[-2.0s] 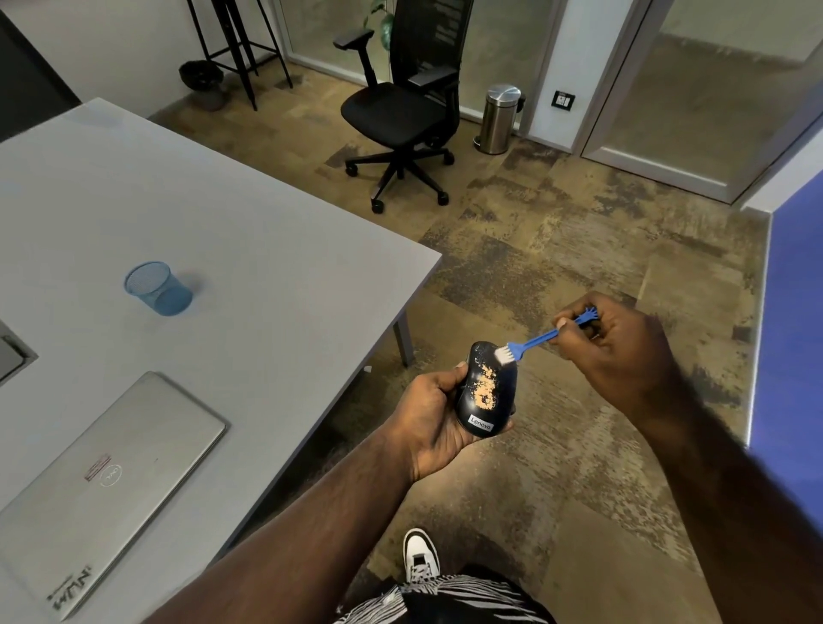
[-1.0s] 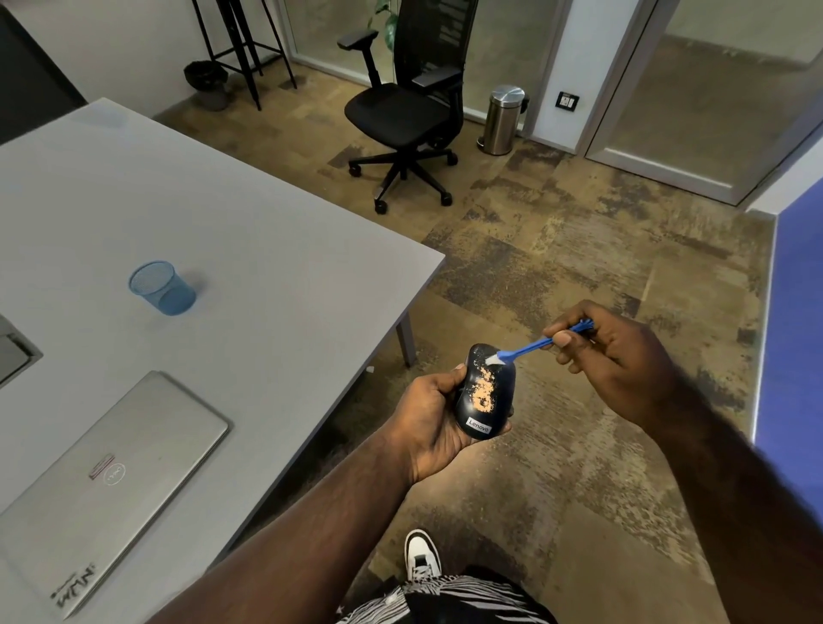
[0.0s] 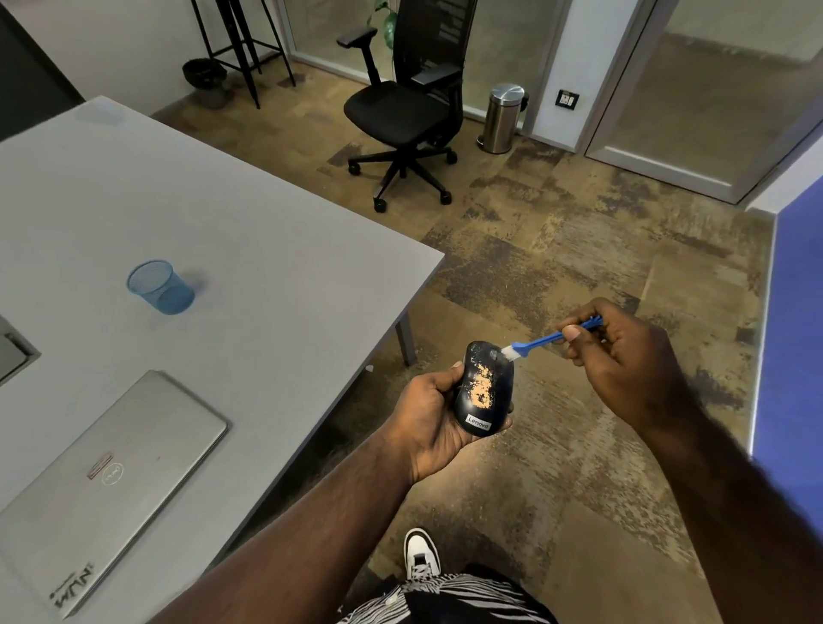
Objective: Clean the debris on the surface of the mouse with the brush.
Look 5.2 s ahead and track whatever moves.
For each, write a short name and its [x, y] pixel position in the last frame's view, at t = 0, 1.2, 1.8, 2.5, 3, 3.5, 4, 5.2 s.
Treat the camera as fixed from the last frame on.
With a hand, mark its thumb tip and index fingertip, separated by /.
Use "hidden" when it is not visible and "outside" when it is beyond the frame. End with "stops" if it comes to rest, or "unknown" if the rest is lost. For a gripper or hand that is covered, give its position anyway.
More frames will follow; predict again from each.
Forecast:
small blue brush: [552, 338] [556, 351] [555, 351] [548, 342] [552, 342] [534, 357] [545, 327] [538, 346]
left hand: [464, 370]/[498, 375] [454, 362]/[483, 365] stops
right hand: [567, 324]/[561, 330] [577, 340]/[570, 342] [573, 341]/[564, 340] [565, 336]/[559, 337] [571, 330]/[565, 332] [552, 340]/[544, 347] [563, 318]/[554, 316] [556, 328]/[547, 337]

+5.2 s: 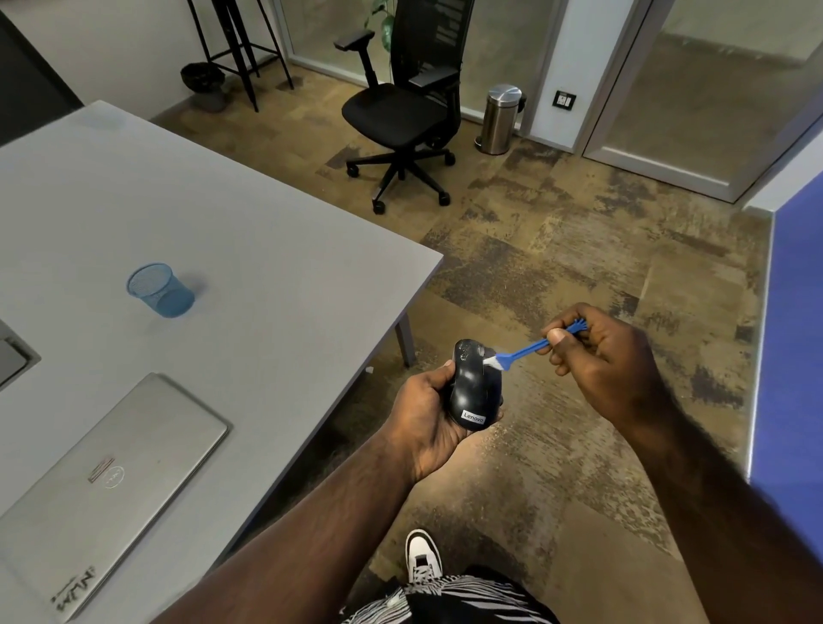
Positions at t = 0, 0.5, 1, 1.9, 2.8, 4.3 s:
small blue brush: [536, 345] [535, 354] [543, 334] [541, 351] [517, 339] [534, 335]
right hand: [554, 327]/[546, 336] [552, 331]/[546, 339] [561, 323]/[550, 323] [560, 339]/[550, 343] [532, 324]/[521, 328] [547, 318]/[539, 319]

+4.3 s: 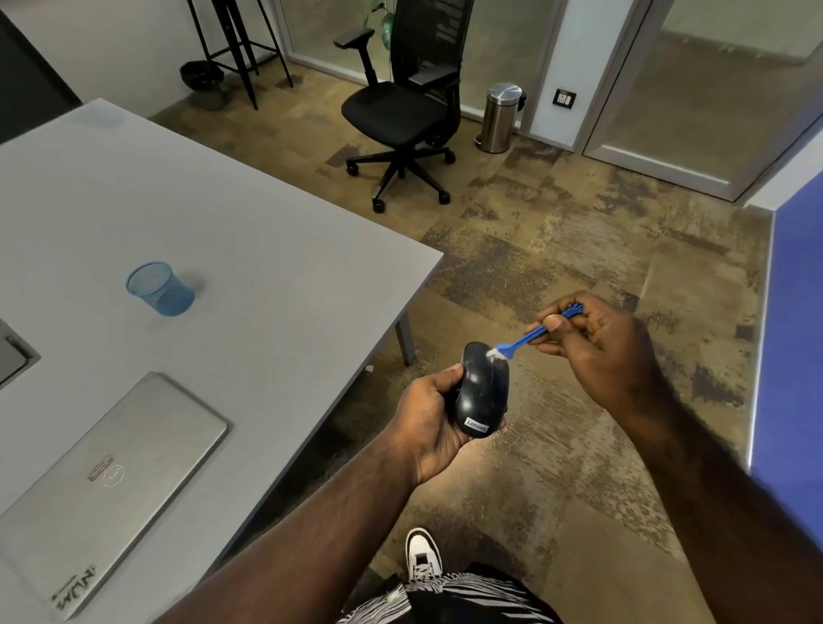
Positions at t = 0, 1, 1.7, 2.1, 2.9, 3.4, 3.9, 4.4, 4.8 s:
small blue brush: [535, 333] [518, 333] [506, 392] [512, 386] [537, 324] [534, 326] [528, 330] [533, 322] [526, 330]
right hand: [548, 317]/[540, 318] [533, 317]/[522, 320] [511, 366]/[504, 370] [526, 367]/[513, 365] [550, 312]/[541, 309] [548, 313]/[539, 310] [542, 312]/[531, 310] [548, 303]/[536, 299] [538, 302]/[531, 308]

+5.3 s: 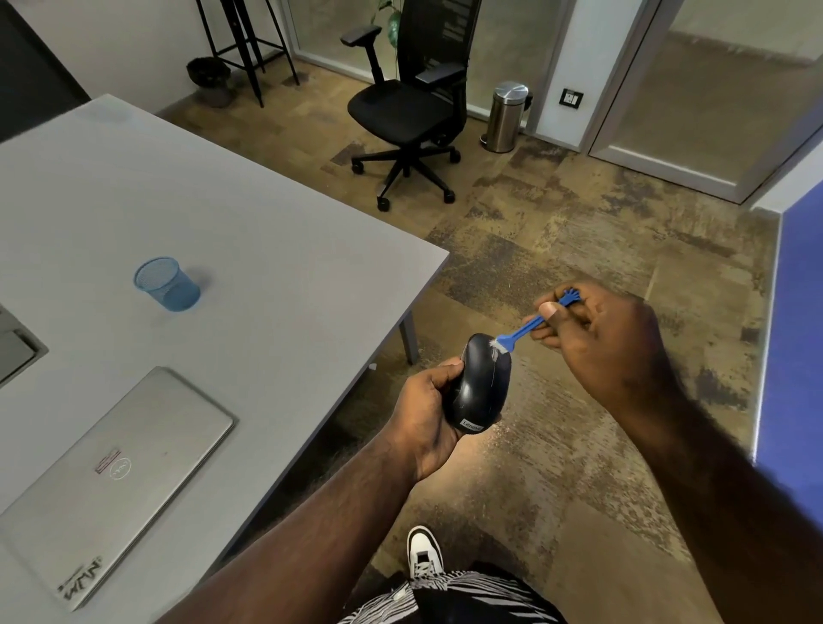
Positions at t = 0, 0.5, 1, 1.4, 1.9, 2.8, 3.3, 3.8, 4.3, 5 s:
black computer mouse: [480, 383] [472, 377] [474, 378] [480, 384] [482, 386] [466, 386] [454, 386] [452, 380] [451, 378] [463, 384]
small blue brush: [535, 323] [501, 377] [514, 370] [515, 365] [509, 343] [532, 343] [507, 400] [537, 352] [488, 421] [526, 342]
left hand: [462, 369]/[493, 360] [457, 362]/[477, 347] [460, 363]/[481, 345] [469, 371]/[491, 349] [468, 372]/[492, 350] [442, 375]/[489, 366] [437, 379]/[477, 370] [437, 373]/[481, 362] [436, 369]/[475, 358] [442, 375]/[478, 367]
right hand: [548, 301]/[537, 299] [519, 369]/[503, 360] [539, 366]/[521, 353] [536, 349]/[521, 342] [527, 330]/[514, 326] [554, 333]/[541, 323] [526, 378]/[514, 374] [560, 348]/[546, 337] [505, 407]/[490, 400] [547, 333]/[533, 326]

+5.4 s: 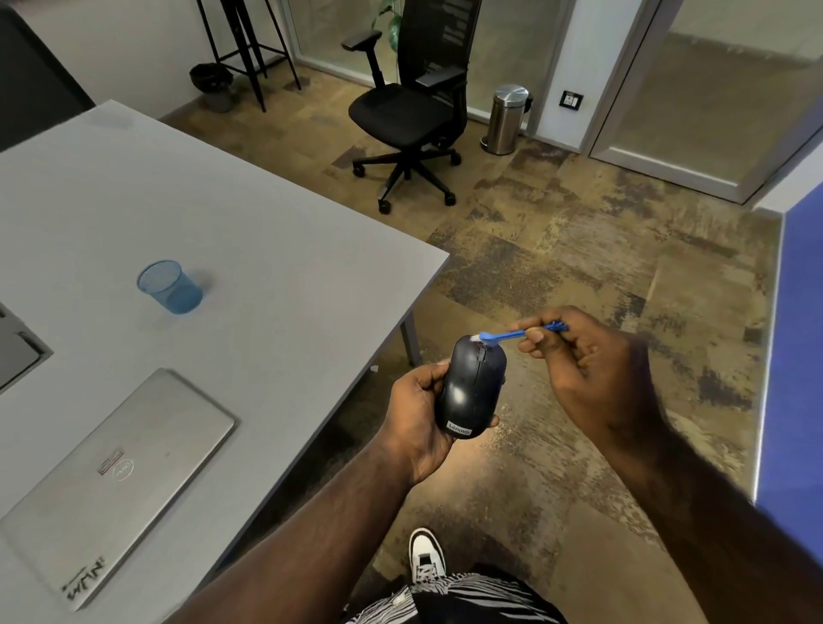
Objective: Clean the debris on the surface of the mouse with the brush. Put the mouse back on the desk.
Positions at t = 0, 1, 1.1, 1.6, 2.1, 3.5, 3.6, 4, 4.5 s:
black computer mouse: [471, 386] [436, 368] [434, 365] [380, 353] [286, 358] [251, 343] [251, 343] [245, 341] [241, 342]
small blue brush: [518, 333] [500, 334] [471, 361] [509, 312] [364, 332] [265, 322] [265, 321] [265, 314] [200, 269]
left hand: [451, 369]/[485, 366] [420, 356]/[456, 346] [417, 354]/[453, 343] [355, 343]/[388, 328] [283, 359]/[294, 347] [254, 347]/[254, 349] [253, 345]/[253, 348] [235, 344]/[236, 352] [155, 396]/[133, 385]
right hand: [540, 325]/[523, 314] [520, 328]/[504, 313] [493, 355]/[476, 345] [531, 303]/[525, 298] [372, 350]/[355, 346] [272, 325]/[274, 332] [272, 326]/[275, 333] [274, 319]/[270, 324] [203, 265]/[208, 269]

